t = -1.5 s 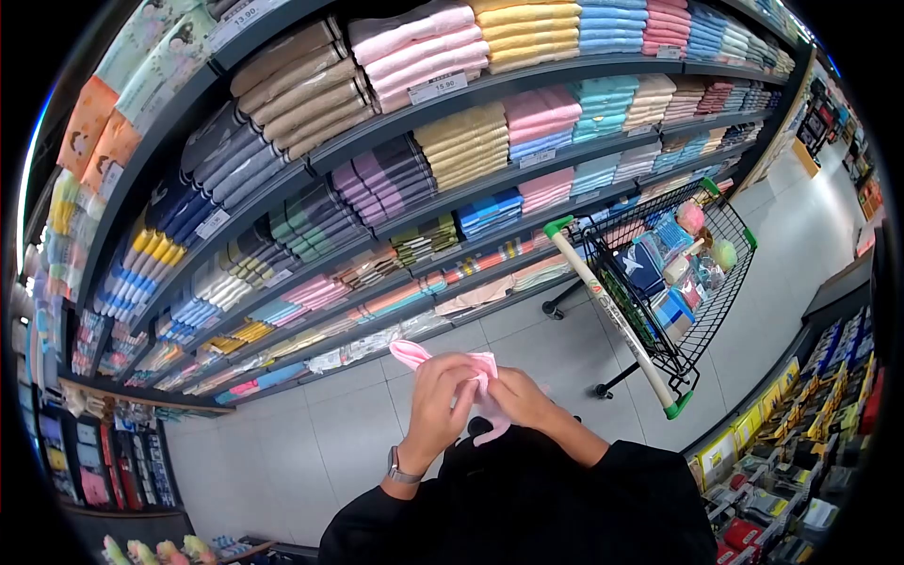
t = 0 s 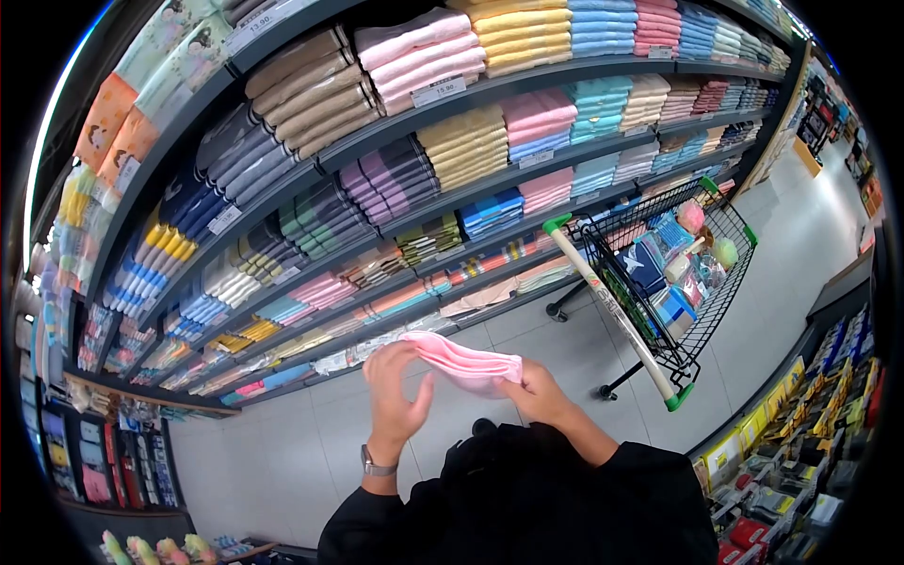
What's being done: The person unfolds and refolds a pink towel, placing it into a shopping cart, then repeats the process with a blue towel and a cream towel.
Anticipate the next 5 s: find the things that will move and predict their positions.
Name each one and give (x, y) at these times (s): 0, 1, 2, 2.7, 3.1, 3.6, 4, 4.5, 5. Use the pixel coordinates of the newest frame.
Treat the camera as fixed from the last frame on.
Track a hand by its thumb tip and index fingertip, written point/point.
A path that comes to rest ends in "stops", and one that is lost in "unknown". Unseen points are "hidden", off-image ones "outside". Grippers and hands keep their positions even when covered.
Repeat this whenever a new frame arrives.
pink towel: (466, 364) (472, 383) (446, 386) (476, 360) (471, 367) (469, 359) (452, 346) (522, 370) (517, 351)
left hand: (428, 376)/(418, 354) (440, 386)/(428, 362) (424, 337)/(419, 337) (407, 348)/(423, 354) (443, 375)/(446, 360) (436, 365)/(440, 351) (446, 377)/(450, 357) (513, 427)/(523, 403) (483, 365)/(479, 343)
right hand: (496, 381)/(488, 369) (502, 365)/(491, 363) (474, 418)/(473, 414) (499, 358)/(491, 359) (498, 346)/(491, 343) (498, 360)/(492, 355) (495, 354)/(483, 351) (508, 332)/(497, 341) (510, 333)/(488, 334)

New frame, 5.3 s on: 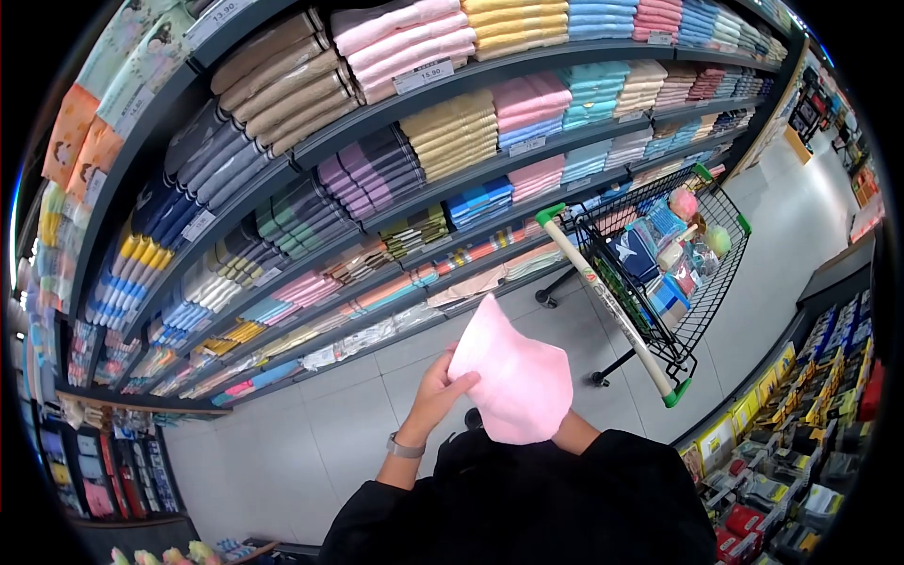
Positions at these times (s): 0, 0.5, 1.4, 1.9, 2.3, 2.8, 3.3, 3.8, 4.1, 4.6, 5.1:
pink towel: (511, 376) (472, 351) (475, 345) (474, 369) (474, 388) (480, 382) (482, 364) (487, 380) (498, 387) (494, 388) (491, 406)
left hand: (476, 374)/(476, 354) (426, 350)/(425, 337) (428, 366)/(420, 353) (430, 381)/(426, 363) (418, 358)/(424, 349) (444, 353)/(450, 346) (444, 360)/(450, 344) (451, 353)/(457, 348) (439, 358)/(454, 371) (444, 367)/(453, 378) (461, 393)/(461, 395)
right hand: (510, 353)/(489, 353) (536, 337)/(513, 330) (530, 345)/(527, 325) (524, 363)/(517, 340) (522, 344)/(509, 339) (523, 347)/(514, 339) (521, 347)/(514, 336) (524, 347)/(514, 340) (533, 341)/(522, 340) (528, 343)/(516, 342) (515, 359)/(495, 357)

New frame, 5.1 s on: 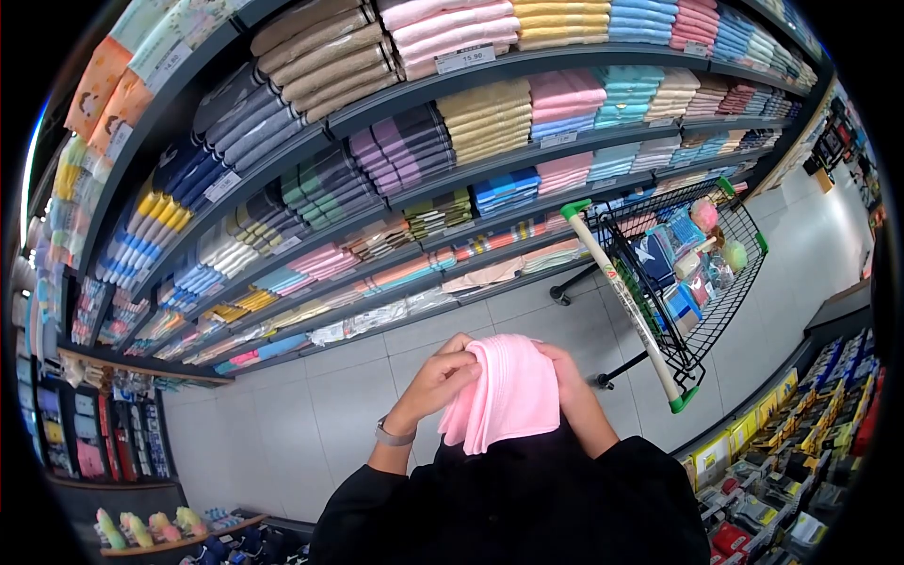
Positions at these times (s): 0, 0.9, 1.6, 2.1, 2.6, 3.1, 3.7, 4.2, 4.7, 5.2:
pink towel: (506, 390) (492, 372) (494, 376) (509, 389) (527, 388) (589, 374) (568, 299) (524, 243) (603, 220) (700, 224)
left hand: (479, 372)/(479, 374) (439, 348)/(424, 329) (438, 348)/(439, 342) (492, 381)/(478, 371) (518, 380)/(512, 355) (578, 356)/(576, 343) (545, 292)/(530, 277) (507, 225)/(496, 206) (580, 196)/(583, 184) (644, 201)/(647, 191)
right hand: (532, 345)/(513, 341) (533, 344)/(537, 323) (520, 357)/(518, 343) (521, 370)/(520, 350) (546, 374)/(537, 348) (625, 350)/(615, 338) (620, 310)/(606, 282) (557, 237)/(548, 235) (635, 222)/(635, 217) (730, 232)/(720, 238)

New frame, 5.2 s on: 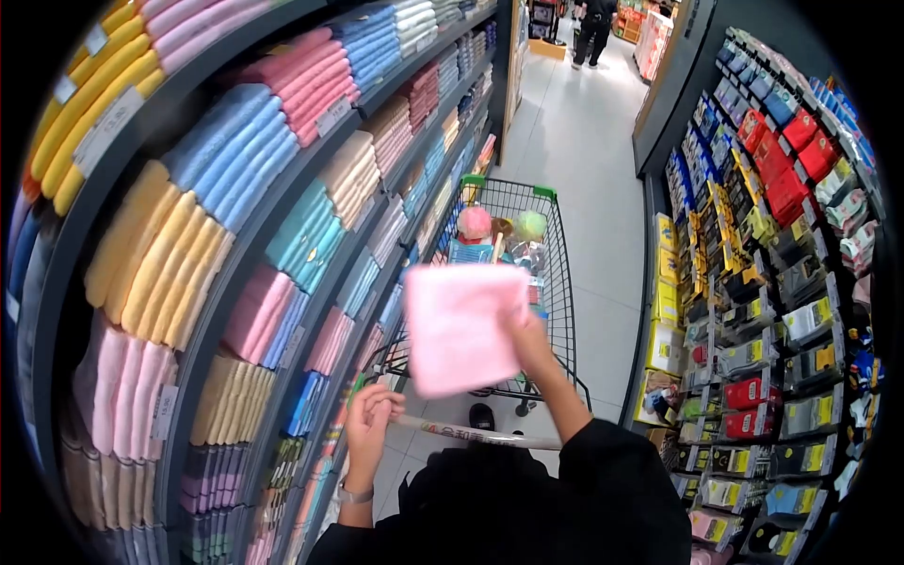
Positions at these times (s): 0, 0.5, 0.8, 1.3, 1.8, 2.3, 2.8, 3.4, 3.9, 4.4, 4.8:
pink towel: (465, 326) (509, 323) (468, 334) (461, 330) (461, 338) (464, 333) (470, 305) stops
left hand: (388, 405)/(383, 385) (450, 409)/(450, 409) (449, 405)/(448, 406) (446, 401)/(447, 402) (446, 400)/(446, 399) (441, 400)/(440, 397) (440, 402)/(440, 404) (447, 423)/(442, 427) (450, 423)/(446, 425) (467, 390)/(462, 394) (479, 368)/(473, 370)
right hand: (499, 314)/(495, 318) (524, 313)/(524, 309) (483, 322)/(480, 318) (478, 317)/(474, 313) (477, 341)/(484, 347) (483, 345)/(487, 349) (477, 315)/(472, 322) (467, 423)/(471, 423) (476, 420)/(485, 425) (479, 385)/(484, 390) (479, 368)/(482, 374)

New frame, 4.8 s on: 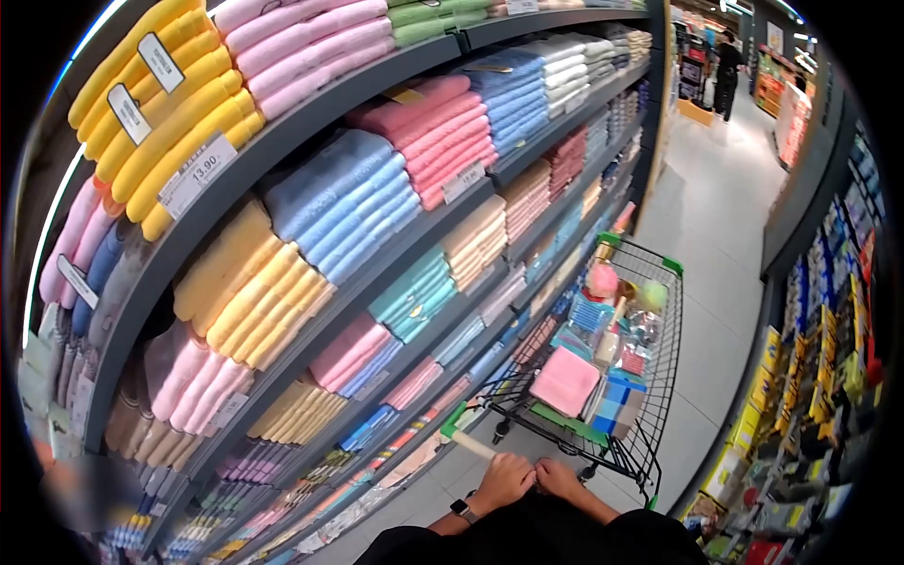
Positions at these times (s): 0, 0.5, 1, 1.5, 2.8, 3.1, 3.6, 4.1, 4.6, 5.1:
light turquoise-blue towel: (404, 281) (404, 281) (404, 281) (407, 275) (512, 485) (479, 541) outside outside outside outside
left hand: (533, 473)/(527, 472) (439, 354)/(434, 332) (400, 298)/(387, 296) (386, 297)/(379, 299) (483, 531)/(496, 512) (438, 551)/(428, 533) outside outside outside outside
right hand: (537, 466)/(537, 470) (538, 455)/(534, 459) (540, 453)/(538, 456) (540, 454)/(538, 458) (494, 460)/(477, 459) (463, 531)/(453, 525) outside outside outside outside

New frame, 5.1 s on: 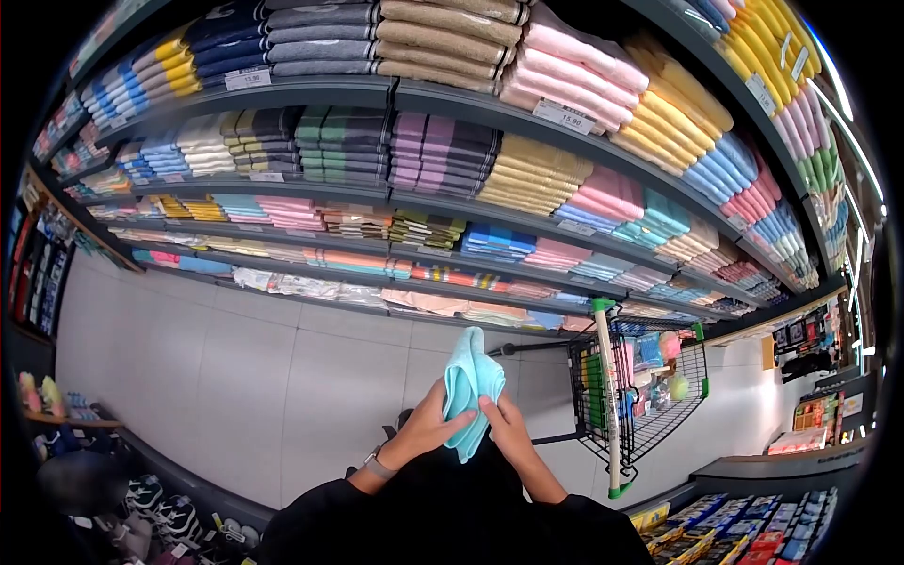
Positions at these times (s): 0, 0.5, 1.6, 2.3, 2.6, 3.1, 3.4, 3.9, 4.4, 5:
light turquoise-blue towel: (470, 391) (474, 389) (444, 389) (488, 369) (487, 377) (482, 374) (475, 373) (458, 407) (467, 402) (466, 414)
left hand: (472, 412)/(459, 372) (468, 397)/(463, 371) (437, 379)/(445, 365) (486, 422)/(488, 379) (477, 396)/(484, 378) (422, 371)/(427, 363) (388, 359)/(392, 351) (358, 351)/(362, 350) (365, 352)/(373, 355) (378, 370)/(380, 371)
right hand: (482, 401)/(475, 390) (489, 401)/(485, 391) (514, 407)/(521, 375) (487, 413)/(489, 393) (493, 409)/(489, 392) (518, 405)/(515, 390) (528, 407)/(526, 392) (538, 410)/(529, 405) (563, 409)/(551, 402) (567, 405)/(554, 397)

